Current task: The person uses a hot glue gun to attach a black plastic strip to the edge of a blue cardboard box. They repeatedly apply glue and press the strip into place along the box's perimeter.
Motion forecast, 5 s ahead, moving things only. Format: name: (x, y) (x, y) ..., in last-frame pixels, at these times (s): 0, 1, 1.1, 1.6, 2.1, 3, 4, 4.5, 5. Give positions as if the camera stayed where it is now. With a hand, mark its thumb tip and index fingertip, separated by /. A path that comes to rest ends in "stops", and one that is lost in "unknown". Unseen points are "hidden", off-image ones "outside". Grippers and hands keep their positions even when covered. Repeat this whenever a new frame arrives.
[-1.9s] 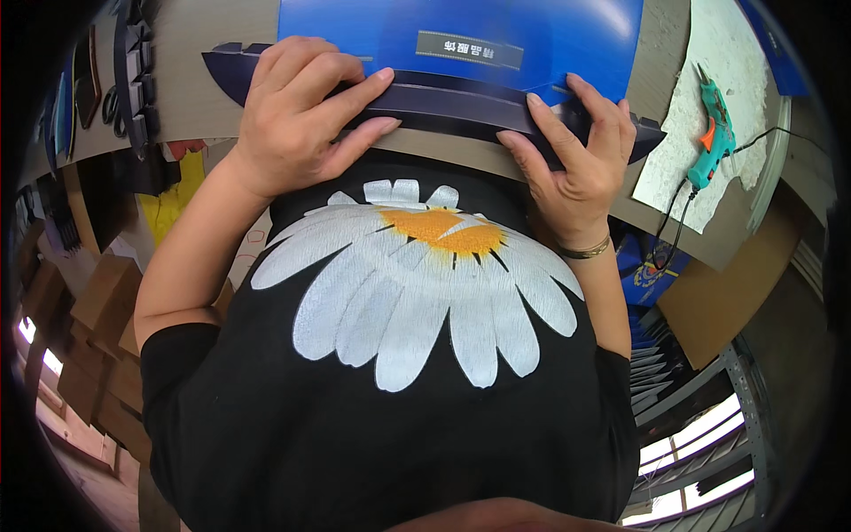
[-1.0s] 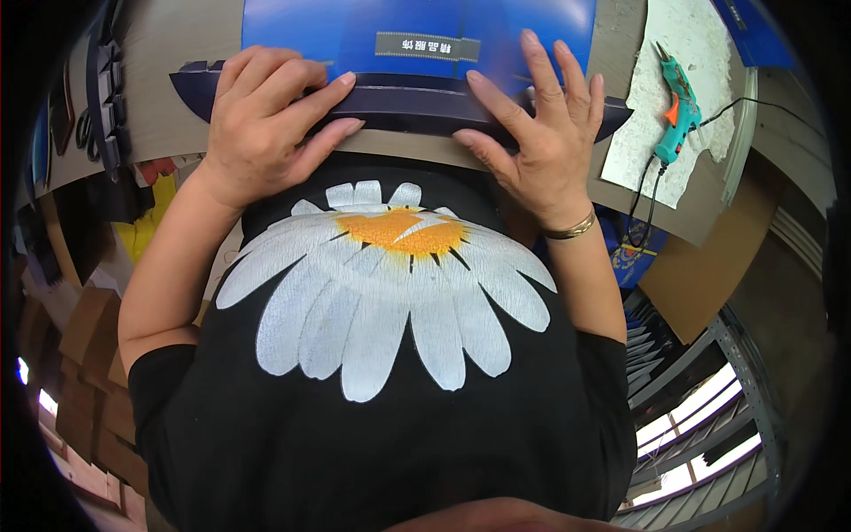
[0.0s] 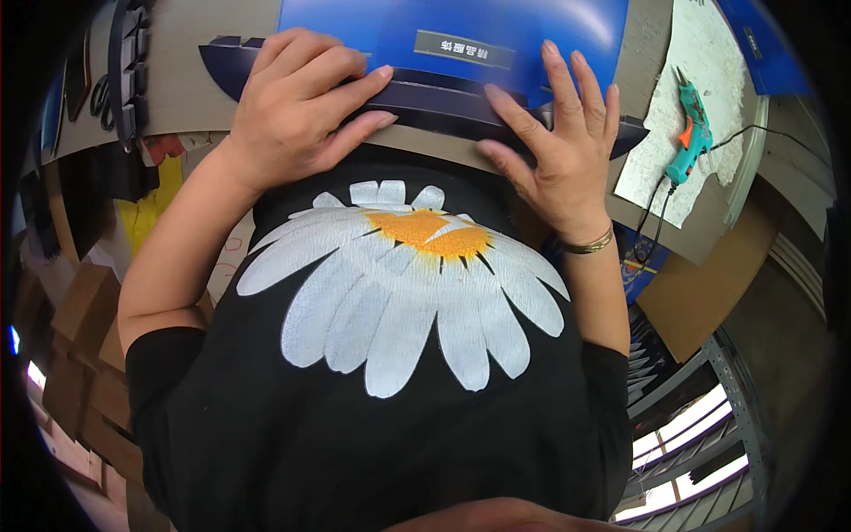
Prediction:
black plastic strip: (433, 102) (446, 109) (447, 104) (422, 98) (453, 105) (440, 99) (416, 122) (411, 125) (404, 129)
left hand: (367, 113)/(389, 72) (433, 121)/(458, 84) (420, 119)/(441, 81) (387, 114)/(402, 74) (379, 114)/(398, 71) (354, 117)/(376, 65) (308, 60)/outside (321, 44)/outside (305, 33)/outside
right hand: (485, 150)/(489, 96) (462, 138)/(470, 85) (469, 132)/(474, 83) (443, 127)/(431, 78) (531, 140)/(550, 94) (523, 141)/(534, 89) (502, 151)/(502, 112) (493, 158)/(494, 117) unknown

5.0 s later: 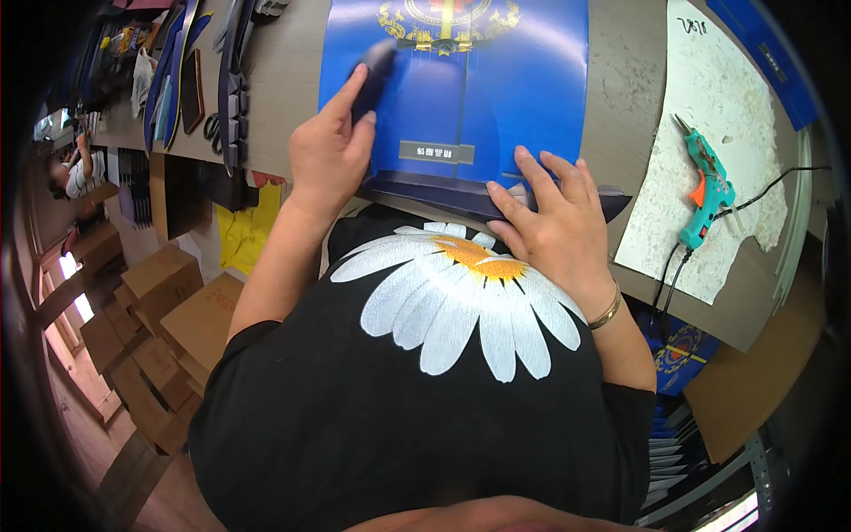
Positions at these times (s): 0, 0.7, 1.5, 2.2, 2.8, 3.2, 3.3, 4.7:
left hand: (362, 117)/(351, 60) (358, 122)/(329, 62) (403, 96)/(406, 70) (406, 92)/(415, 63) (407, 96)/(420, 67) (413, 101)/(431, 65) (413, 102)/(431, 66) (420, 84)/(428, 57)

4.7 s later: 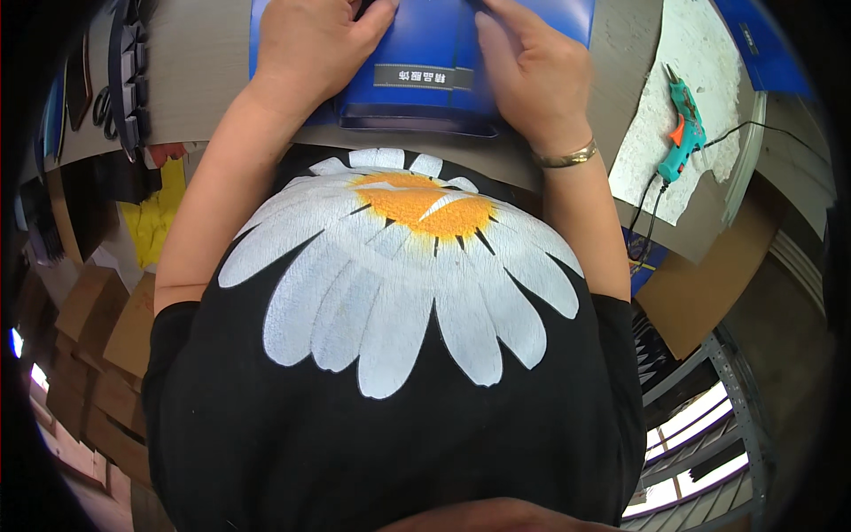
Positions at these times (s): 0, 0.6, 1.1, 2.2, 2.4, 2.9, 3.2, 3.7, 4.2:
black plastic strip: (419, 121) (417, 121) (417, 123) (420, 123) (419, 125) (414, 122) (402, 123) (409, 122) (418, 127)
teal hot glue gun: (687, 122) (687, 122) (687, 122) (684, 117) (721, 144) (572, 72) (427, 77) (449, 32) outside
left hand: outside (371, 21)/outside (366, 19)/outside (331, 37)/outside (317, 37)/outside (298, 41)/outside (303, 39)/outside (324, 44)/outside (328, 45)/outside
right hand: (486, 15)/outside (477, 22)/outside (481, 28)/outside (667, 147)/(684, 146) (688, 152)/(692, 142) (584, 112)/(566, 71) (428, 115)/(429, 88) (442, 74)/(444, 43) (488, 17)/(509, 0)

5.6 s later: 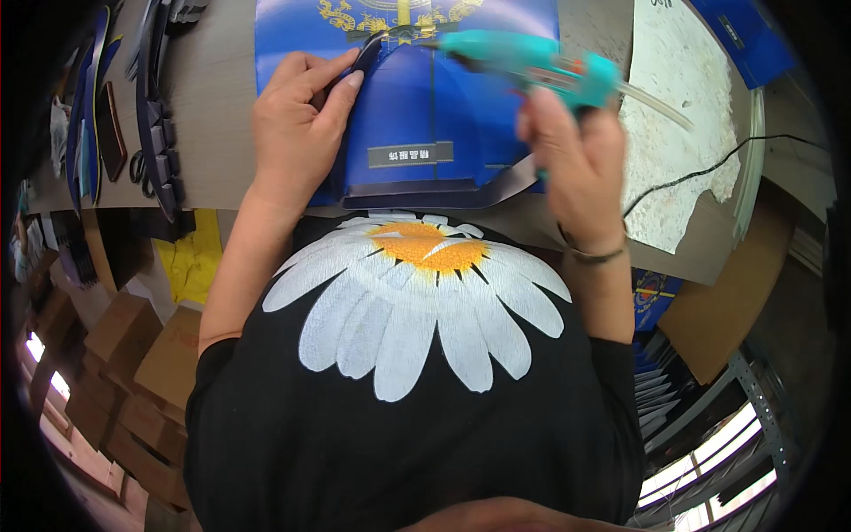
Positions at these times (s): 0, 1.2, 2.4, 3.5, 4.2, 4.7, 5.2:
teal hot glue gun: (545, 69) (589, 129) (554, 193) (501, 57) (479, 38) (541, 147) (476, 56)
left hand: (355, 77)/(358, 52) (368, 60)/(372, 38) (348, 91)/(359, 72) (356, 96)/(372, 64) stops
right hand: (529, 97)/(525, 85) (592, 143)/(571, 124) (558, 207)/(560, 180) (506, 83)/(523, 57) (491, 65)/(504, 36) (541, 171)/(556, 145) (476, 83)/(500, 62)

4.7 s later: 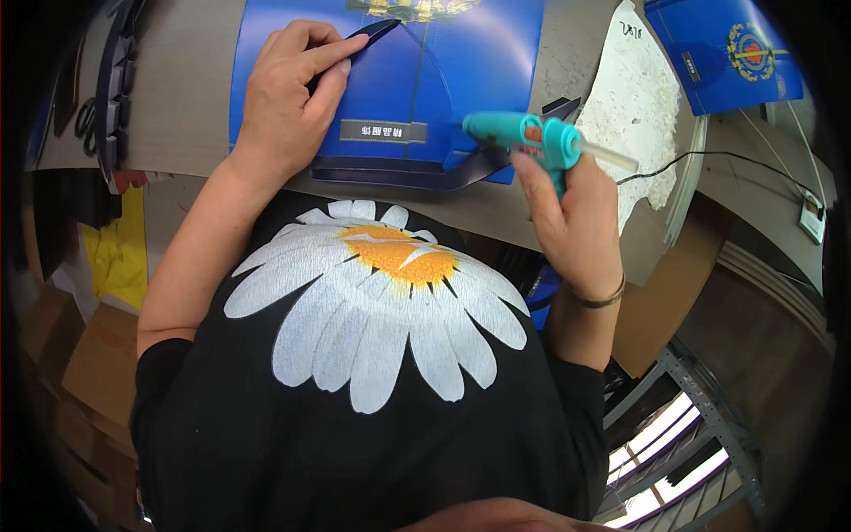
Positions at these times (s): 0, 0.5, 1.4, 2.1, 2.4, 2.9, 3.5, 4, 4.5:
black plastic strip: (379, 173) (380, 169) (400, 172) (411, 167) (413, 168) (408, 171) (385, 169) (389, 174) (392, 176)
teal hot glue gun: (529, 136) (494, 43) (672, 172) (612, 171) (615, 161) (647, 154) (636, 162) stops
left hand: (335, 65)/(362, 36) (341, 65)/(367, 39) (466, 98)/(496, 45) (526, 120)/(527, 31) (525, 120)/(524, 30) (523, 113)/(564, 42) (368, 48)/(385, 26) (376, 46)/(393, 32) (377, 46)/(394, 31)
right hand: (515, 161)/(528, 141) (469, 71)/(493, 58) (661, 191)/(662, 168) (584, 183)/(595, 161) (590, 174)/(599, 160) (649, 156)/(631, 152) (514, 110)/(567, 93) (459, 83)/(468, 50) (451, 76)/(449, 50)

